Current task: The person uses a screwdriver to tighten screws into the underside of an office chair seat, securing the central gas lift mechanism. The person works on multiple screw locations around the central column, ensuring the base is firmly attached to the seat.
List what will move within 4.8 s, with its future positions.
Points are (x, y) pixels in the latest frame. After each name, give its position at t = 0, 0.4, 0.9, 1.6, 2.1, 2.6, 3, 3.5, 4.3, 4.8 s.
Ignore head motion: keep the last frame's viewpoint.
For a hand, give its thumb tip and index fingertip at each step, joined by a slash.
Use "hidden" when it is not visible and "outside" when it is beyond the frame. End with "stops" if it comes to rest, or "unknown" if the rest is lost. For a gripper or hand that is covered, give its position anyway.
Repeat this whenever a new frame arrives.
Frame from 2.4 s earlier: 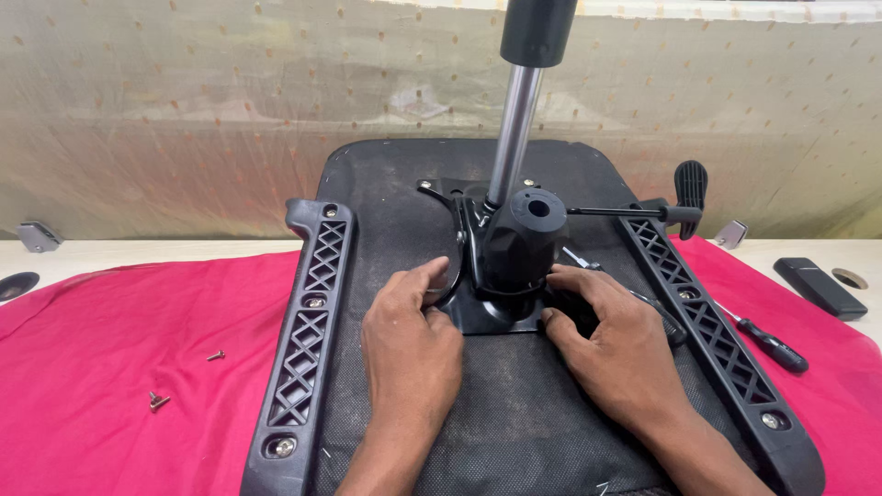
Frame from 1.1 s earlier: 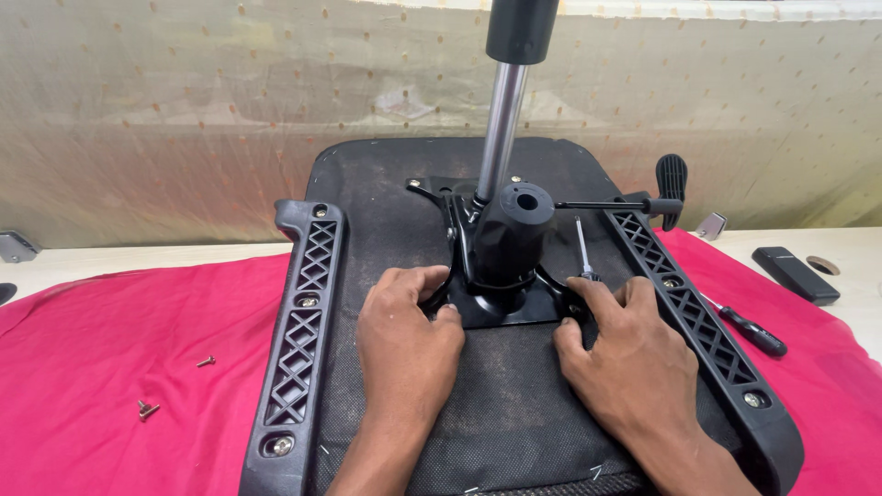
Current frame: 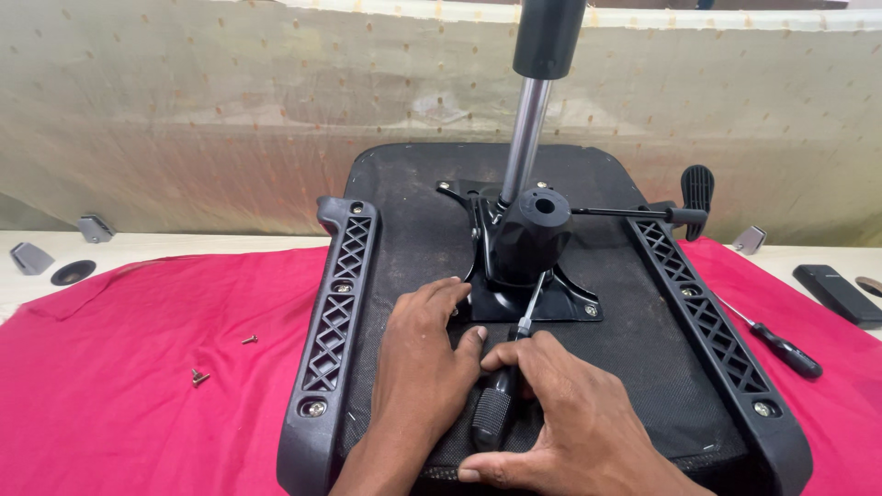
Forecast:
large black-handled screwdriver: (507, 366) (520, 367) (504, 405) (465, 219) (464, 214) (454, 224) (457, 216) (444, 222) (442, 211) (458, 216)
left hand: (478, 330)/(463, 280) (459, 330)/(448, 304) (465, 332)/(449, 291) (451, 319)/(444, 298) (446, 309)/(443, 297) (449, 309)/(444, 294) (448, 306)/(442, 293) (444, 308)/(439, 294) stops
right hand: (472, 472)/(496, 365) outside/(491, 379) (464, 432)/(474, 376) (451, 236)/(483, 122) (448, 228)/(479, 126) (437, 191)/(458, 124) (445, 173)/(465, 116) (422, 182)/(442, 125) (453, 146)/(449, 106) (464, 156)/(466, 120)

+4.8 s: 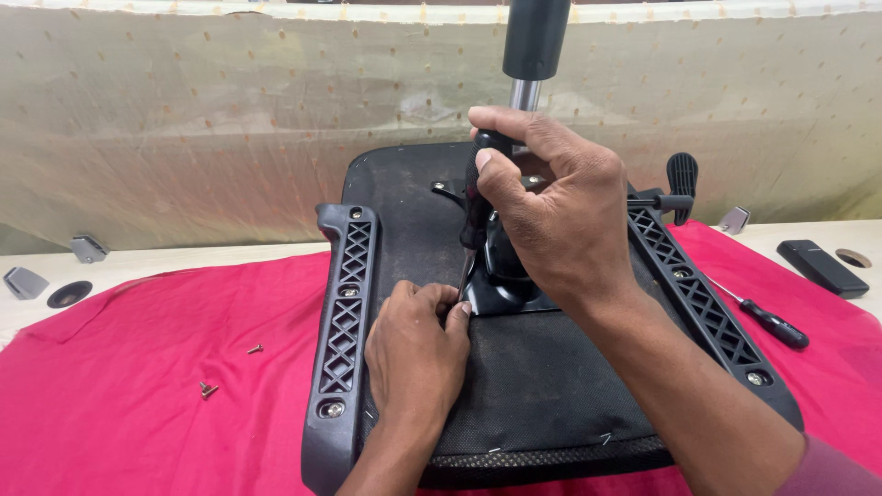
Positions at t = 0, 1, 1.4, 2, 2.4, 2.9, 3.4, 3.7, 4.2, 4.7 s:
large black-handled screwdriver: (477, 216) (471, 214) (441, 212) (440, 213) (444, 209) (456, 208) (469, 212) stops
left hand: (462, 306)/(451, 295) (469, 302)/(451, 296) (455, 301)/(438, 297) (458, 305)/(437, 299) (460, 304)/(441, 302) (452, 315)/(451, 274) (460, 309)/(454, 279) (459, 305)/(453, 280) (469, 299)/(448, 296) (469, 297)/(444, 299)
right hand: (479, 159)/(477, 123) (474, 151)/(466, 106) (451, 138)/(447, 107) (433, 143)/(433, 122) (437, 144)/(424, 120) (434, 154)/(433, 116) (461, 152)/(465, 121) (473, 155)/(472, 117) (448, 167)/(453, 117) (461, 159)/(466, 112)

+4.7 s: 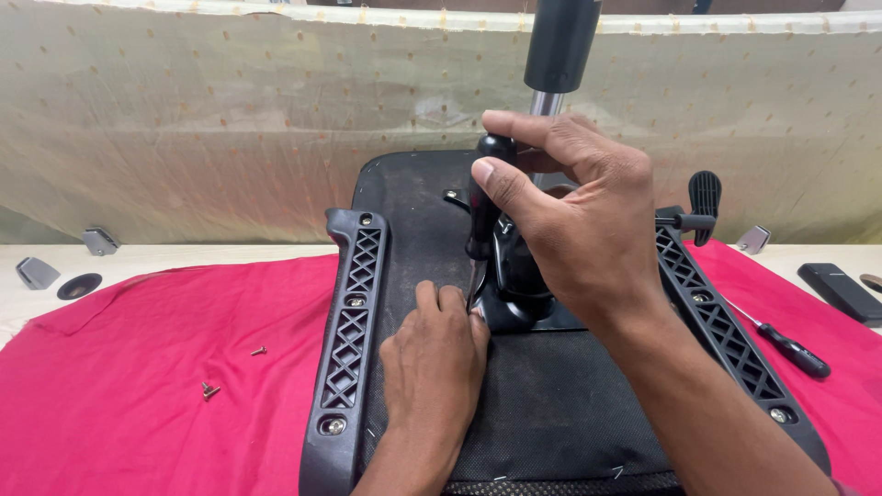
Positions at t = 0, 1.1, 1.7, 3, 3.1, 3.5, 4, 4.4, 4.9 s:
left hand: (479, 310)/(454, 311) (478, 320)/(463, 314) (478, 318)/(466, 309) (481, 317)/(467, 318) (478, 319)/(465, 320) (482, 321)/(466, 314) (480, 321)/(470, 305) (477, 315)/(459, 312) (467, 320)/(458, 307)
right hand: (480, 171)/(488, 123) (468, 164)/(474, 132) (487, 170)/(477, 135) (483, 157)/(486, 122) (476, 150)/(486, 121) (481, 155)/(490, 125) (469, 160)/(476, 124) (472, 148)/(480, 113) (479, 153)/(482, 119)

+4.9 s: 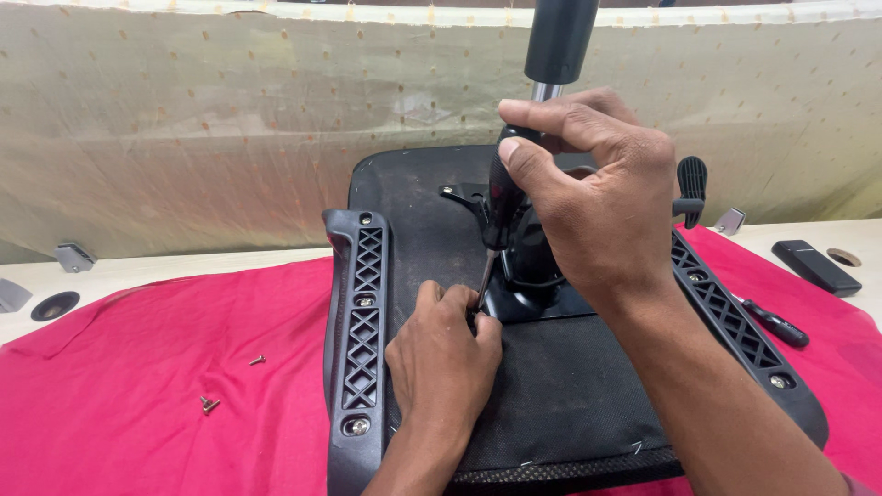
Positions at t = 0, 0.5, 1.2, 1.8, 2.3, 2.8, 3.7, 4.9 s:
large black-handled screwdriver: (500, 214) (496, 215) (529, 219) (512, 210) (523, 211) (541, 217) (545, 218) (534, 210)
left hand: (485, 315)/(473, 303) (486, 308)/(469, 304) (496, 309)/(487, 305) (501, 308)/(486, 308) (502, 308)/(492, 305) (501, 307)/(495, 301) (503, 303)/(482, 301) (503, 306)/(491, 303)
right hand: (510, 147)/(510, 114) (508, 153)/(505, 111) (521, 148)/(525, 121) (520, 135)/(504, 100) (535, 139)/(514, 114) (524, 147)/(529, 113) (541, 150)/(548, 109) (519, 142)/(529, 97)

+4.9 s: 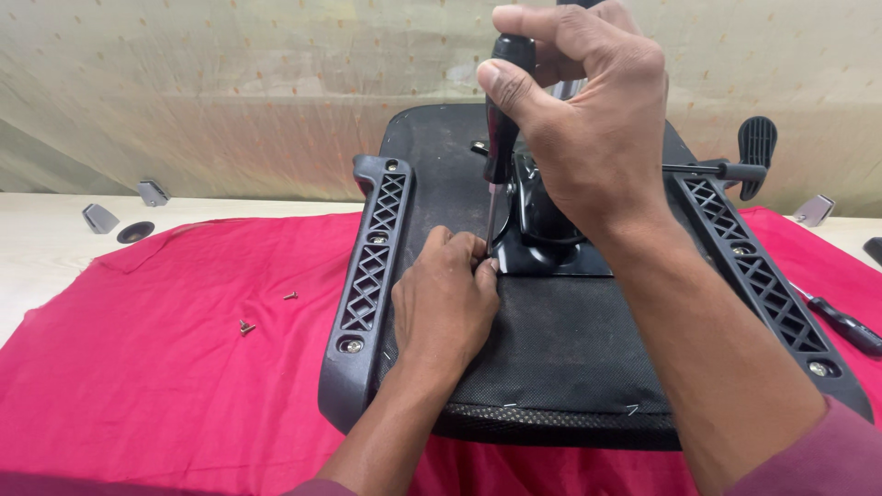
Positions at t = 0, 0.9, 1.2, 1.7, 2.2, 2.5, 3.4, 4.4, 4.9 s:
left hand: (491, 262)/(482, 260) (491, 267)/(479, 252) (489, 261)/(484, 234) (489, 268)/(485, 236) (486, 272)/(487, 226) stops
right hand: (482, 67)/(496, 17) (512, 67)/(504, 34) (484, 69)/(499, 23) (506, 51)/(504, 19) (502, 48)/(499, 28) (511, 56)/(504, 57) (534, 77)/(516, 59) (496, 49)/(490, 11) (526, 63)/(509, 35)

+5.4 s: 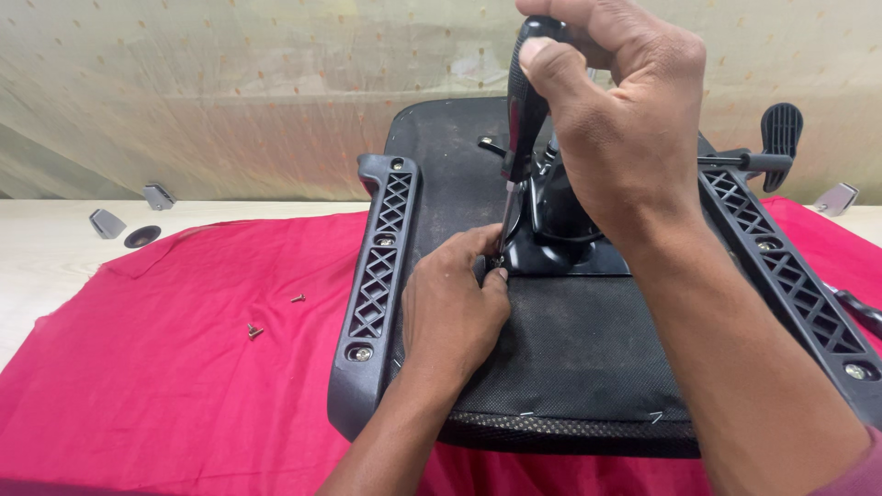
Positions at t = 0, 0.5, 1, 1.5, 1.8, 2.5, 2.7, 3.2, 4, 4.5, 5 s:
left hand: (502, 271)/(501, 228) (503, 271)/(498, 233) (503, 272)/(495, 234) (500, 275)/(496, 228) (507, 287)/(498, 214) (516, 283)/(493, 215) (517, 281)/(496, 213) (516, 284)/(495, 219) (515, 279)/(496, 222) (485, 275)/(472, 237) (493, 275)/(483, 247)
right hand: (535, 50)/(521, 10) (508, 54)/(515, 9) (519, 55)/(513, 9) (552, 44)/(526, 1) (514, 39)/outside (514, 47)/(520, 23) (541, 47)/(527, 18) (499, 33)/(504, 21) (503, 43)/(508, 12) (491, 35)/(501, 1) (533, 37)/(520, 3)

